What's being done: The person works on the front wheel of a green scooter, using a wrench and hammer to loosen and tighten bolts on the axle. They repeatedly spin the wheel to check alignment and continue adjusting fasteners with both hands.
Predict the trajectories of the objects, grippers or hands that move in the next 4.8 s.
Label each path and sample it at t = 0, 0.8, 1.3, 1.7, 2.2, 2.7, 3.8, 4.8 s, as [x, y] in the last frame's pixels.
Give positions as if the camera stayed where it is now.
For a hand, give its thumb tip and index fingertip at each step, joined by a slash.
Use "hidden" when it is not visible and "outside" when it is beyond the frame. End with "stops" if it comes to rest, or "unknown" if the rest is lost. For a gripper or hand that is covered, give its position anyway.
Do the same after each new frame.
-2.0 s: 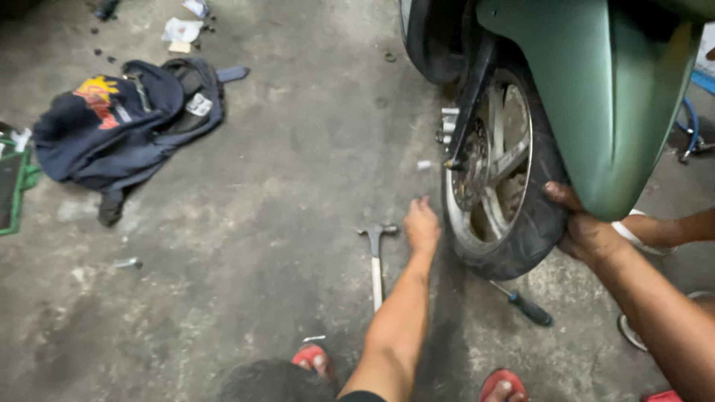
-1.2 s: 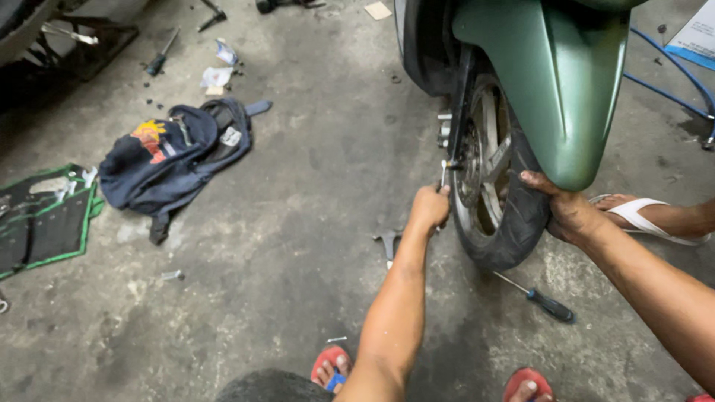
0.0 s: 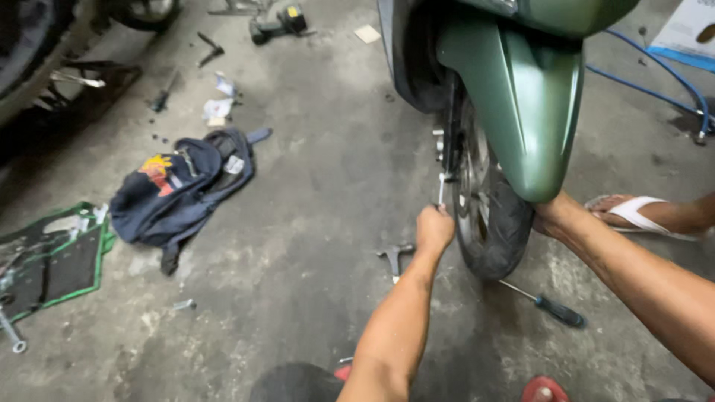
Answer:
scooter front wheel with black tire: [492, 190] [483, 220] [478, 228] [483, 228] [486, 228] [484, 222] [478, 224] [486, 225]
silver combination wrench: [440, 204] [560, 251] [522, 206] [519, 200] hidden hidden hidden hidden
left hand: [443, 202]/[439, 214] [486, 250]/[454, 212] [501, 223]/[471, 201] [509, 228]/[477, 205] [510, 217]/[479, 196] [510, 222]/[477, 195] [483, 126]/[494, 119] [482, 111]/[494, 104]
right hand: [507, 170]/[498, 173] [544, 221]/[529, 236] [516, 196]/[524, 182] [514, 202]/[525, 176] [513, 201]/[507, 205] [515, 196]/[512, 210] [520, 195]/[506, 211] [515, 109]/[513, 114]

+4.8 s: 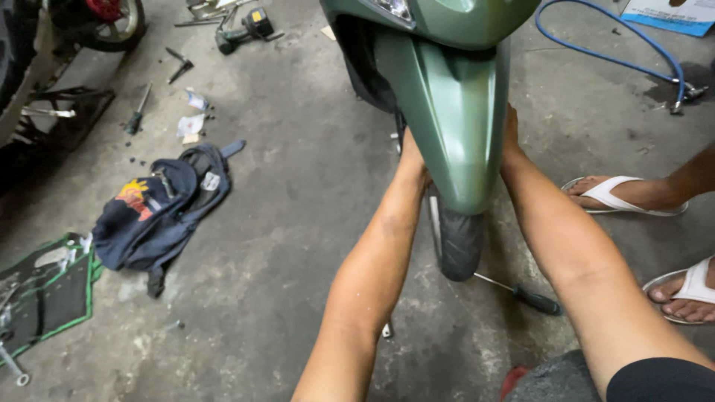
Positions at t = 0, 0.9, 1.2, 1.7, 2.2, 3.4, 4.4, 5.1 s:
scooter front wheel with black tire: [456, 221] [455, 208] [453, 217] [451, 220] [452, 221] [452, 220] [452, 219] [452, 204]
left hand: [437, 108]/[450, 99] [370, 290]/[367, 264] [375, 300]/[371, 273] [372, 307]/[369, 274] [373, 307]/[369, 273] [374, 307]/[368, 273] [373, 306]/[369, 272] [396, 278]/[384, 267]
right hand: [473, 101]/[474, 106] [465, 102]/[457, 108] [471, 100]/[462, 105] [465, 107]/[467, 108] [468, 106]/[467, 109] [470, 106]/[464, 109] [473, 103]/[468, 109] [471, 98]/[465, 102]

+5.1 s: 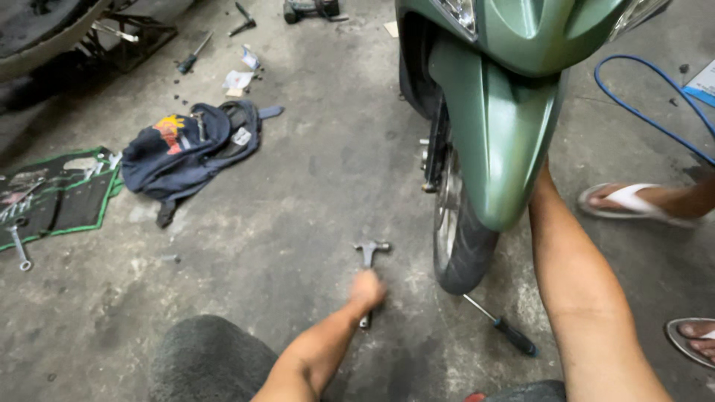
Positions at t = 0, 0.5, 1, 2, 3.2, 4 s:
scooter front wheel with black tire: [461, 221] [463, 227] [465, 223] [462, 226] [430, 194] [407, 191]
left hand: [387, 276]/[379, 263] [493, 129]/[484, 110] [390, 300]/[391, 268] [418, 273]/[409, 248] [429, 297]/[407, 270] [405, 302]/[394, 278]
right hand: [509, 125]/[503, 127] [506, 121]/[501, 124] [498, 127]/[493, 131] [505, 126]/[500, 131] [494, 226]/[498, 232] [502, 225]/[502, 236]

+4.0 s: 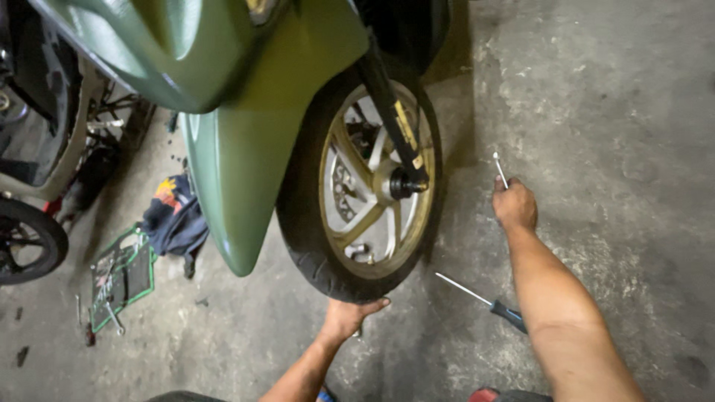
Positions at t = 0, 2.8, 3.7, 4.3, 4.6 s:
scooter front wheel with black tire: [363, 184] [377, 215] [373, 189] [372, 191] [389, 221]
silver combination wrench: [504, 181] hidden [507, 178] [508, 180] [519, 192]
left hand: [388, 305]/[377, 279] [336, 224]/[327, 210] [316, 282]/[331, 254] [321, 273]/[319, 239] [376, 277]/[358, 245]
right hand: [499, 177]/[508, 187] [495, 181]/[510, 176] [501, 179]/[513, 184] [501, 179]/[513, 184] [509, 194]/[524, 196]

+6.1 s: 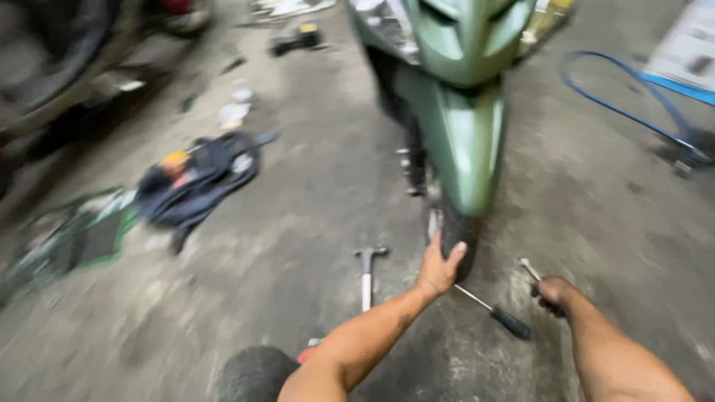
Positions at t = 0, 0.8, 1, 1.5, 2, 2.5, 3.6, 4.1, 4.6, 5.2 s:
scooter front wheel with black tire: [452, 221] [446, 226] [448, 216] [449, 216] [445, 207] [446, 190] [471, 182] [448, 207] [448, 210] [449, 200]
silver combination wrench: [538, 279] [514, 202] [510, 211] [506, 242] [503, 219] [533, 206] [554, 221] [486, 249] stops
left hand: [463, 246]/[451, 228] [456, 252]/[434, 236] [453, 237]/[435, 224] [453, 261]/[437, 246] [451, 229]/[437, 214] [483, 250]/[450, 216] [540, 264]/[506, 221] [458, 244]/[443, 243] [454, 241]/[434, 233] [458, 242]/[429, 212]
right hand: [524, 280]/[525, 295] [499, 172]/[499, 183] [493, 193]/[488, 213] [474, 243]/[477, 237] [487, 202]/[485, 205] [523, 188]/[519, 189] [569, 171]/[557, 186] [487, 201]/[477, 204] [479, 201]/[468, 200] [477, 194]/[467, 200]

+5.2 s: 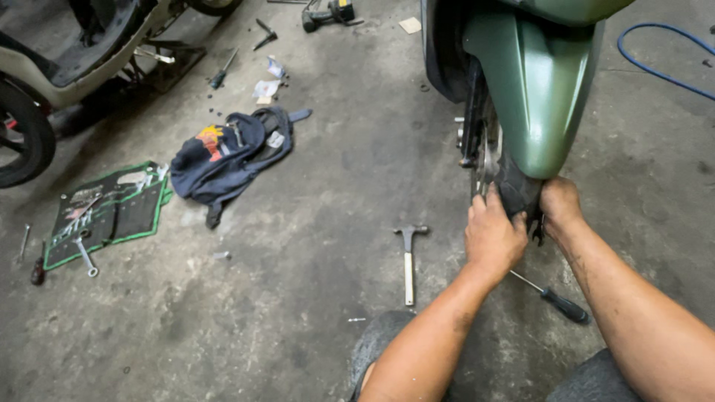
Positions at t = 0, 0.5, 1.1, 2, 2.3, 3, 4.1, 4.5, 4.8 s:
scooter front wheel with black tire: [508, 173] [504, 178] [505, 180] [501, 194] [485, 197] [491, 151] [513, 169] stops
silver combination wrench: [540, 226] [575, 217] [517, 260] [424, 292] [423, 293] [381, 276] [397, 266] stops
left hand: [522, 216]/[489, 184] [550, 250]/[517, 213] [498, 266]/[495, 258] [405, 300]/[402, 298] [400, 300]/[398, 297] [372, 283]/[363, 284] [387, 274]/[379, 276] [387, 278]/[381, 280] [389, 280]/[384, 283]
right hand: [537, 168]/[524, 176] [554, 211]/[563, 229] [532, 93]/[520, 92] [551, 225]/[554, 217] [500, 145]/[514, 127] [406, 156]/[465, 133] [510, 208]/[572, 181] [505, 183]/[563, 161] [504, 186]/[570, 161]

